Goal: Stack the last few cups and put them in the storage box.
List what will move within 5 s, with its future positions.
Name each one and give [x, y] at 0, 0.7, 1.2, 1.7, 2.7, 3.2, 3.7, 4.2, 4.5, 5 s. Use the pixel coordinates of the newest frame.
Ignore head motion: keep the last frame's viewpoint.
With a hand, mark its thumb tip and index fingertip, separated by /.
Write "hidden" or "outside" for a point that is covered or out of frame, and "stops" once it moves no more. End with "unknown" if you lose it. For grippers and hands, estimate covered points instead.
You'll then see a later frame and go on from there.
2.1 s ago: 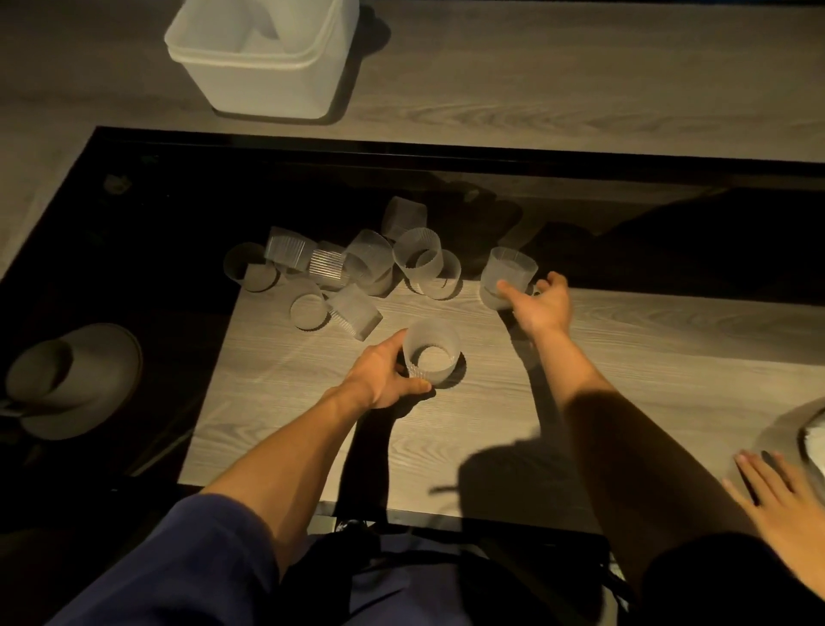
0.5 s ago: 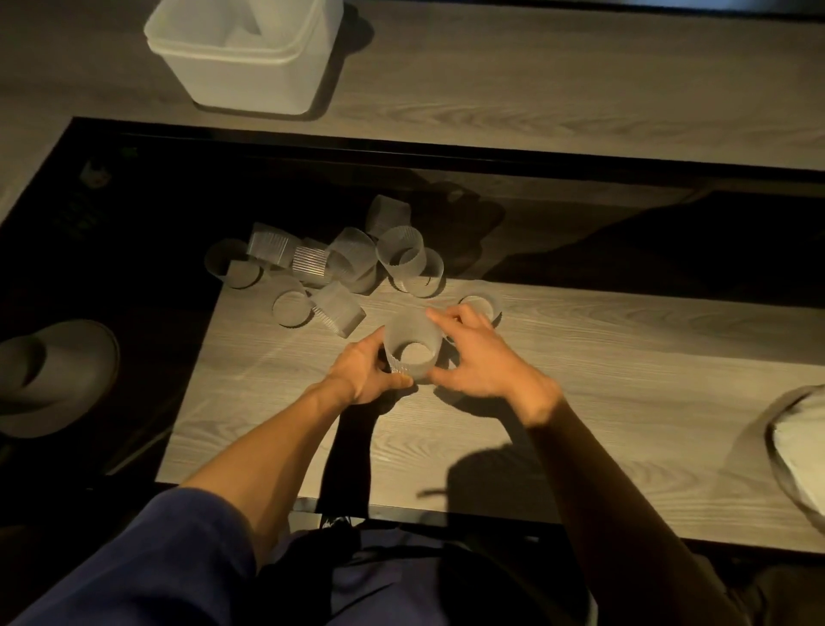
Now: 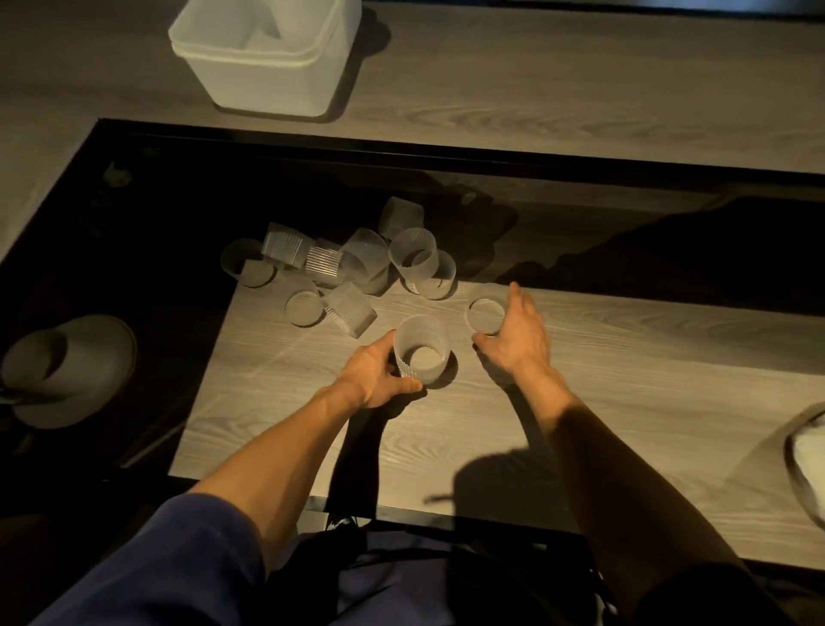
stack of translucent plastic cups: [423, 351] [405, 354] [394, 360] [366, 355] [314, 358] [308, 367] [306, 367] [319, 361] [338, 347] [355, 333]
translucent ribbed plastic cup: [487, 310] [405, 323] [385, 336] hidden hidden hidden hidden hidden hidden hidden
translucent ribbed plastic cup: [351, 308] [351, 308] [351, 308] [351, 308] [359, 313] [308, 336] [298, 352] hidden hidden hidden
left hand: [420, 388]/[414, 337] [406, 381]/[397, 339] [395, 385]/[385, 343] [364, 394]/[358, 341] [311, 395]/[303, 345] [311, 397]/[303, 346] [308, 399]/[303, 355] [312, 399]/[307, 346] [334, 385]/[325, 335] [353, 368]/[341, 323]
right hand: [477, 336]/[517, 283] [406, 348]/[414, 292] [395, 360]/[397, 302] [412, 377]/[387, 301] [335, 325]/[361, 299] [278, 365]/[307, 312] [266, 383]/[295, 324] [357, 381]/[367, 319] [398, 306]/[442, 272] [401, 268]/[437, 231]

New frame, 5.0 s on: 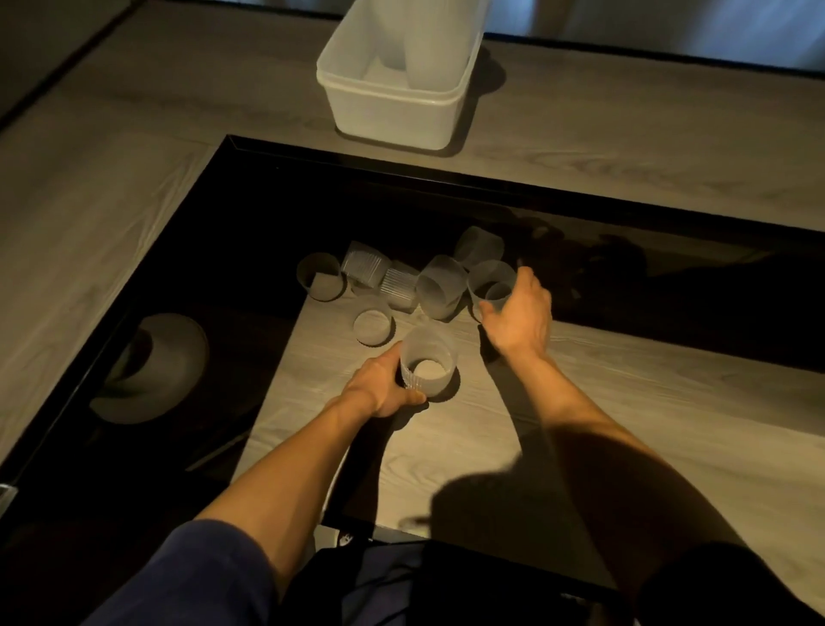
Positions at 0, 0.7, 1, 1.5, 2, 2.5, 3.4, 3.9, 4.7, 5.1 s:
translucent ribbed plastic cup: [491, 287] [435, 334] [432, 341] hidden hidden hidden hidden hidden hidden hidden
translucent ribbed plastic cup: [509, 310] [509, 310] [509, 310] [505, 310] [494, 316] [433, 335] [423, 341] hidden hidden hidden
translucent ribbed plastic cup: [441, 283] [441, 283] [441, 283] [441, 283] [441, 283] [441, 283] [441, 283] [441, 284] [444, 274] [420, 327]
right hand: [482, 300]/[521, 267] [430, 361]/[443, 305] [426, 377]/[435, 309] [488, 328]/[535, 289] [484, 323]/[518, 293] [430, 352]/[438, 299] [427, 375]/[429, 312] [455, 276]/[461, 297] [446, 290]/[476, 260] [425, 353]/[429, 296]

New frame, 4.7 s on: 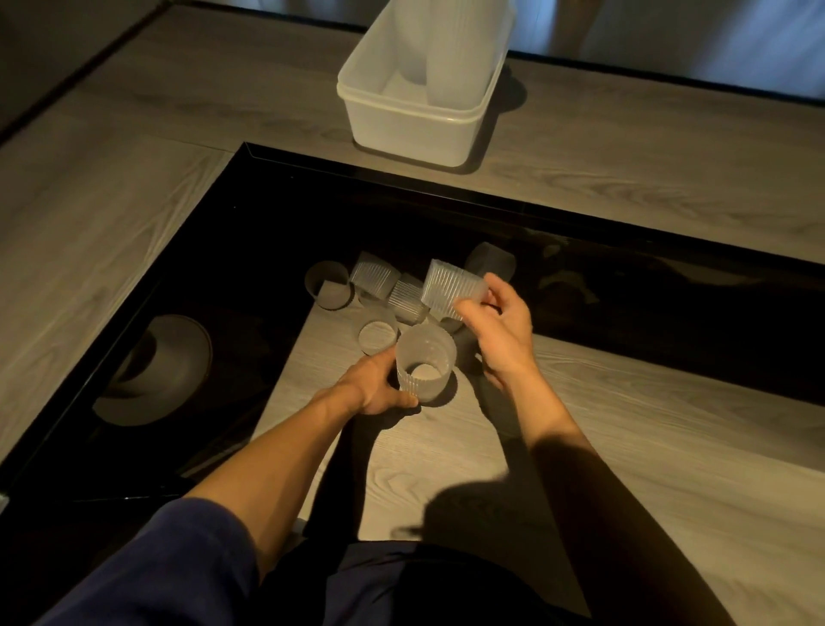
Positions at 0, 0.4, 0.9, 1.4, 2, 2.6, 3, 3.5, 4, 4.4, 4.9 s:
translucent ribbed plastic cup: [452, 289] [425, 346] [421, 342] [424, 342] [422, 340] [428, 346] [429, 348] hidden hidden hidden hidden
translucent ribbed plastic cup: [491, 262] [491, 262] [491, 262] [491, 262] [491, 262] [491, 262] [491, 262] [491, 262] [491, 262] [487, 267] [482, 291]
right hand: [454, 306]/[486, 277] [430, 371]/[437, 312] [430, 365]/[440, 321] [431, 370]/[442, 328] [427, 367]/[445, 330] [420, 386]/[448, 310] [424, 365]/[442, 316] [482, 290]/[509, 290] [484, 301]/[514, 283] [489, 293]/[503, 268] [463, 305]/[490, 265]

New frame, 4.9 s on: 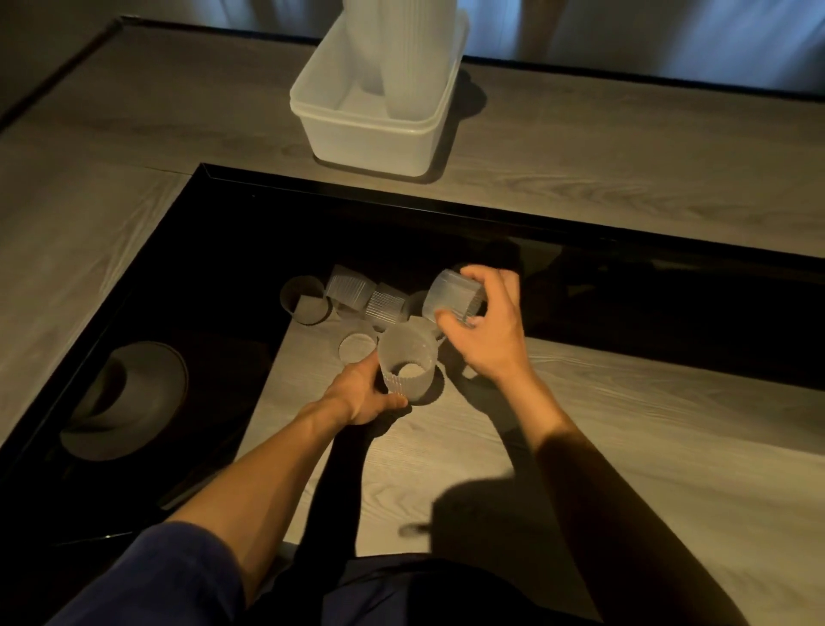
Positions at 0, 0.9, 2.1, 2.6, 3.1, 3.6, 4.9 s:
translucent ribbed plastic cup: [454, 298] [405, 357] hidden hidden hidden hidden hidden
translucent ribbed plastic cup: hidden [466, 285] [466, 285] [467, 282] [462, 297] [411, 344] hidden
right hand: [437, 313]/[462, 271] [388, 398]/[388, 316] [466, 310]/[490, 281] [468, 306]/[486, 282] [454, 311]/[485, 288] [412, 370]/[429, 307] [411, 340]/[434, 300]

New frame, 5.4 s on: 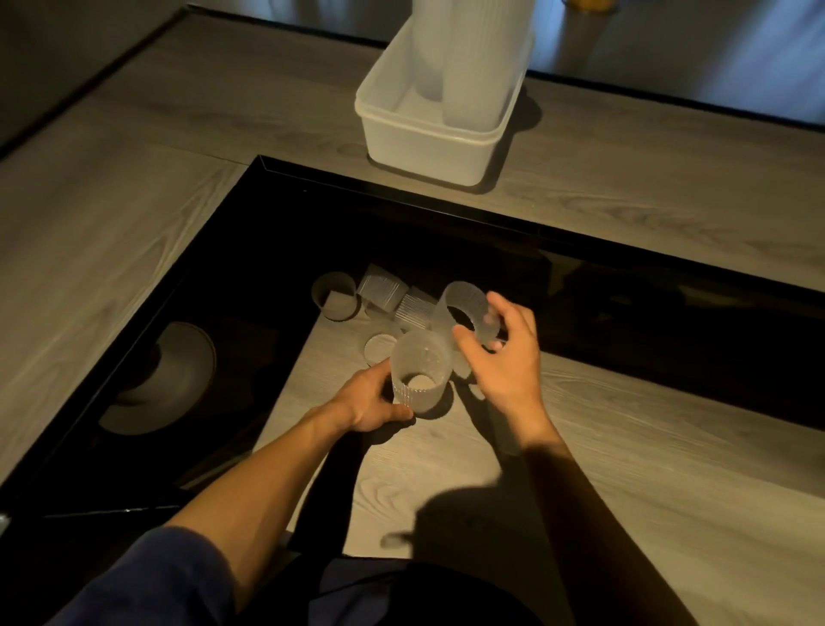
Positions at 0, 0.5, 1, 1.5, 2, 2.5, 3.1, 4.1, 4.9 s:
stack of translucent plastic cups: [420, 370] [405, 380] [407, 395] [375, 398] [336, 395] [336, 394] [355, 380] [355, 369] [344, 363]
translucent ribbed plastic cup: [465, 315] [444, 342] [403, 363] [368, 389] hidden hidden hidden hidden hidden
translucent ribbed plastic cup: [379, 342] [379, 342] [379, 342] [379, 342] [379, 346] [378, 345] [364, 315] hidden hidden
translucent ribbed plastic cup: [415, 310] [415, 310] [415, 310] [415, 310] [415, 310] [415, 310] hidden [400, 324] [407, 310]
left hand: [412, 414]/[408, 373] [401, 427]/[393, 383] [402, 426]/[394, 387] [375, 445]/[366, 396] [330, 445]/[324, 395] [343, 440]/[329, 382] [362, 425]/[349, 369] [362, 416]/[348, 364] [352, 407]/[336, 354]
right hand: [459, 329]/[490, 292] [441, 370]/[458, 320] [406, 392]/[410, 325] [386, 435]/[374, 361] [377, 381]/[386, 341] [376, 363]/[391, 345] [358, 354]/[388, 294] [402, 360]/[414, 312] [383, 326]/[418, 287]

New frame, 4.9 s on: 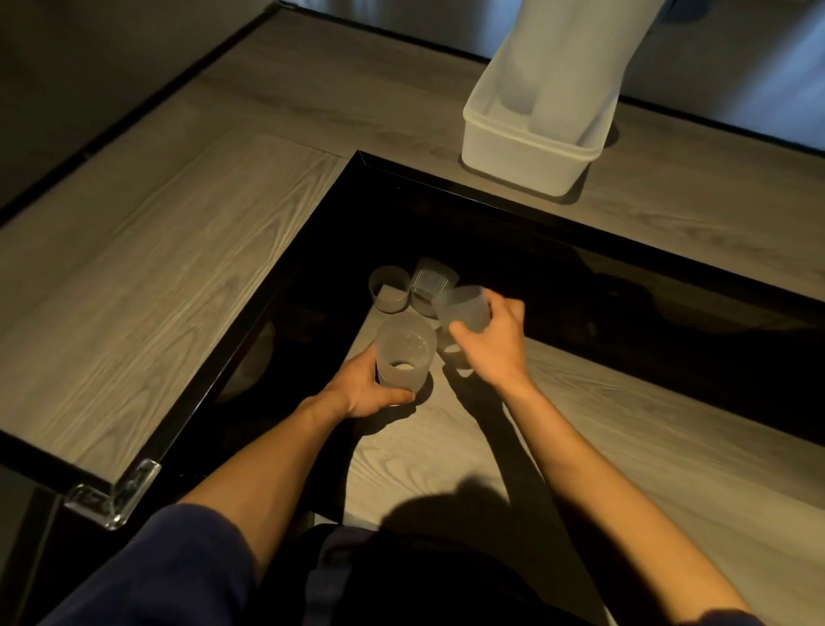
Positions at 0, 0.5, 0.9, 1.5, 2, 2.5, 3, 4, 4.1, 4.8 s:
stack of translucent plastic cups: [405, 355] [399, 369] [401, 366] [404, 349] [406, 345] [406, 345] [411, 342] stops
translucent ribbed plastic cup: [463, 310] [404, 332] [404, 332] hidden hidden hidden hidden hidden hidden hidden
left hand: [412, 397]/[396, 345] [412, 399]/[395, 346] [413, 395]/[397, 342] [416, 391]/[397, 342] [415, 388]/[396, 343] [415, 387]/[395, 343] [420, 384]/[400, 338] stops
right hand: [450, 323]/[483, 288] [406, 363]/[413, 308] [409, 364]/[420, 303] [437, 300]/[465, 299] [436, 283]/[444, 305] [428, 280]/[455, 285] [434, 283]/[456, 255] [451, 371]/[439, 286] [452, 350]/[453, 289] [440, 328]/[442, 315]

